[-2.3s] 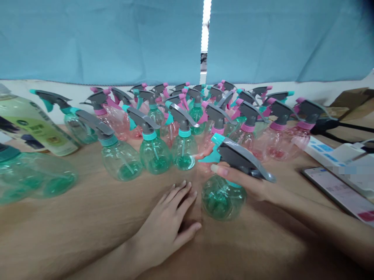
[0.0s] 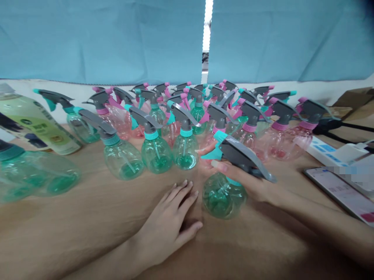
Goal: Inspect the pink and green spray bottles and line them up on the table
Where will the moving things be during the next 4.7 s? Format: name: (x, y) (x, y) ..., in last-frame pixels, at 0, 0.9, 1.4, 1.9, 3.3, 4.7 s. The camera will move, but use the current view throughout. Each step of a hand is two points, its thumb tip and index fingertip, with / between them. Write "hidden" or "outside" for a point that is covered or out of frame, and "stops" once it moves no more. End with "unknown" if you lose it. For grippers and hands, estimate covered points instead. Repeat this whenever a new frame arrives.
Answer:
green spray bottle with grey and teal trigger: (227, 184) (228, 183) (228, 183) (228, 184) (183, 200) (76, 175)
green spray bottle with grey and teal trigger: (119, 150) (119, 150) (119, 150) (119, 150) (119, 150) (115, 159)
right hand: (214, 165)/(205, 157) (213, 166)/(205, 157) (213, 166)/(212, 172) (215, 164)/(216, 165) (159, 187)/(156, 169) (55, 142)/(61, 115)

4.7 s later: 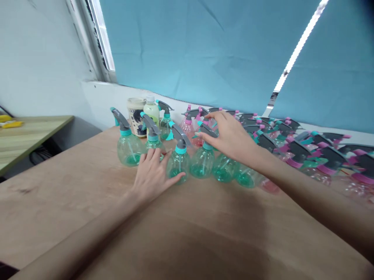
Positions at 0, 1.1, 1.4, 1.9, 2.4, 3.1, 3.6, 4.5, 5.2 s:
green spray bottle with grey and teal trigger: (179, 157) (178, 148) stops
green spray bottle with grey and teal trigger: (204, 154) (214, 179) (226, 195) (269, 216) (290, 216) (295, 203) stops
left hand: (184, 172)/(173, 153) (201, 189)/(189, 162) (234, 224)/(220, 185) (292, 253)/(274, 203) (313, 256)/(289, 201) (270, 230)/(268, 202) (270, 230)/(270, 203) (269, 230)/(268, 205) (267, 230)/(267, 206)
right hand: (200, 134)/(204, 119) (214, 155)/(211, 139) (237, 173)/(230, 155) (332, 251)/(294, 195) (321, 191)/(308, 187) (309, 176)/(304, 177) (313, 176)/(320, 185) (306, 180)/(298, 170) (304, 179)/(296, 169)

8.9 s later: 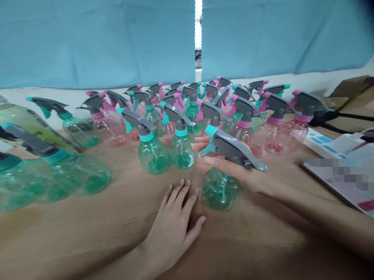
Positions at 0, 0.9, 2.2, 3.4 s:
right hand: (206, 163)/(198, 147) (206, 163)/(199, 148) (207, 158)/(201, 159) (209, 162)/(199, 151)

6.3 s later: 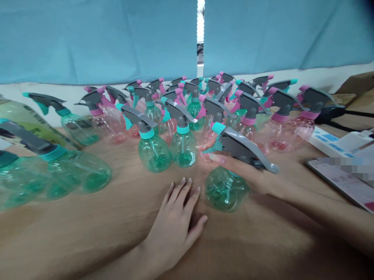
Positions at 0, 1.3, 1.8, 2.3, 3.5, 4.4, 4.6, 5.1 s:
green spray bottle with grey and teal trigger: (229, 178) (225, 177) (221, 183) (221, 183) (223, 185) (225, 184) (229, 184) (216, 192)
left hand: (202, 217)/(201, 190) (202, 216)/(201, 190) (227, 217)/(207, 171) (229, 217)/(211, 174) (221, 223)/(208, 177) (222, 222)/(208, 179) (220, 220)/(208, 186) (196, 220)/(196, 196)
right hand: (211, 160)/(201, 147) (201, 171)/(197, 140) (204, 167)/(195, 159) (208, 166)/(200, 159) (205, 166)/(202, 164) (202, 189)/(206, 167) (218, 205)/(215, 163) (217, 209)/(219, 180)

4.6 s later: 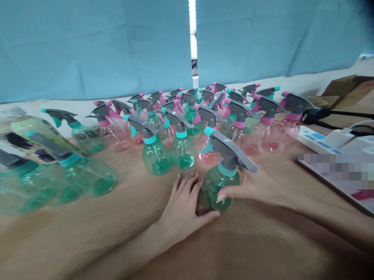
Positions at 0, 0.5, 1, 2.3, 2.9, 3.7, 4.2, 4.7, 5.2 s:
green spray bottle with grey and teal trigger: (223, 179) (212, 187) (118, 189) (122, 161) stops
green spray bottle with grey and teal trigger: (155, 149) (155, 149) (155, 149) (155, 149) (155, 154) (183, 196) (226, 200) (223, 186) (221, 178)
left hand: (219, 216)/(207, 186) (197, 216)/(196, 195) (112, 244)/(122, 234) (125, 256)/(130, 235) (113, 243)/(116, 230) (193, 224)/(172, 181) (239, 243)/(221, 175) (211, 223)/(205, 178) (207, 214)/(204, 180)
right hand: (213, 196)/(210, 161) (213, 200)/(214, 176) (106, 203)/(119, 173) (134, 173)/(137, 167) (142, 159)/(158, 145) (170, 216)/(179, 184) (204, 187)/(200, 172) (207, 166)/(207, 164) (208, 158)/(208, 161)

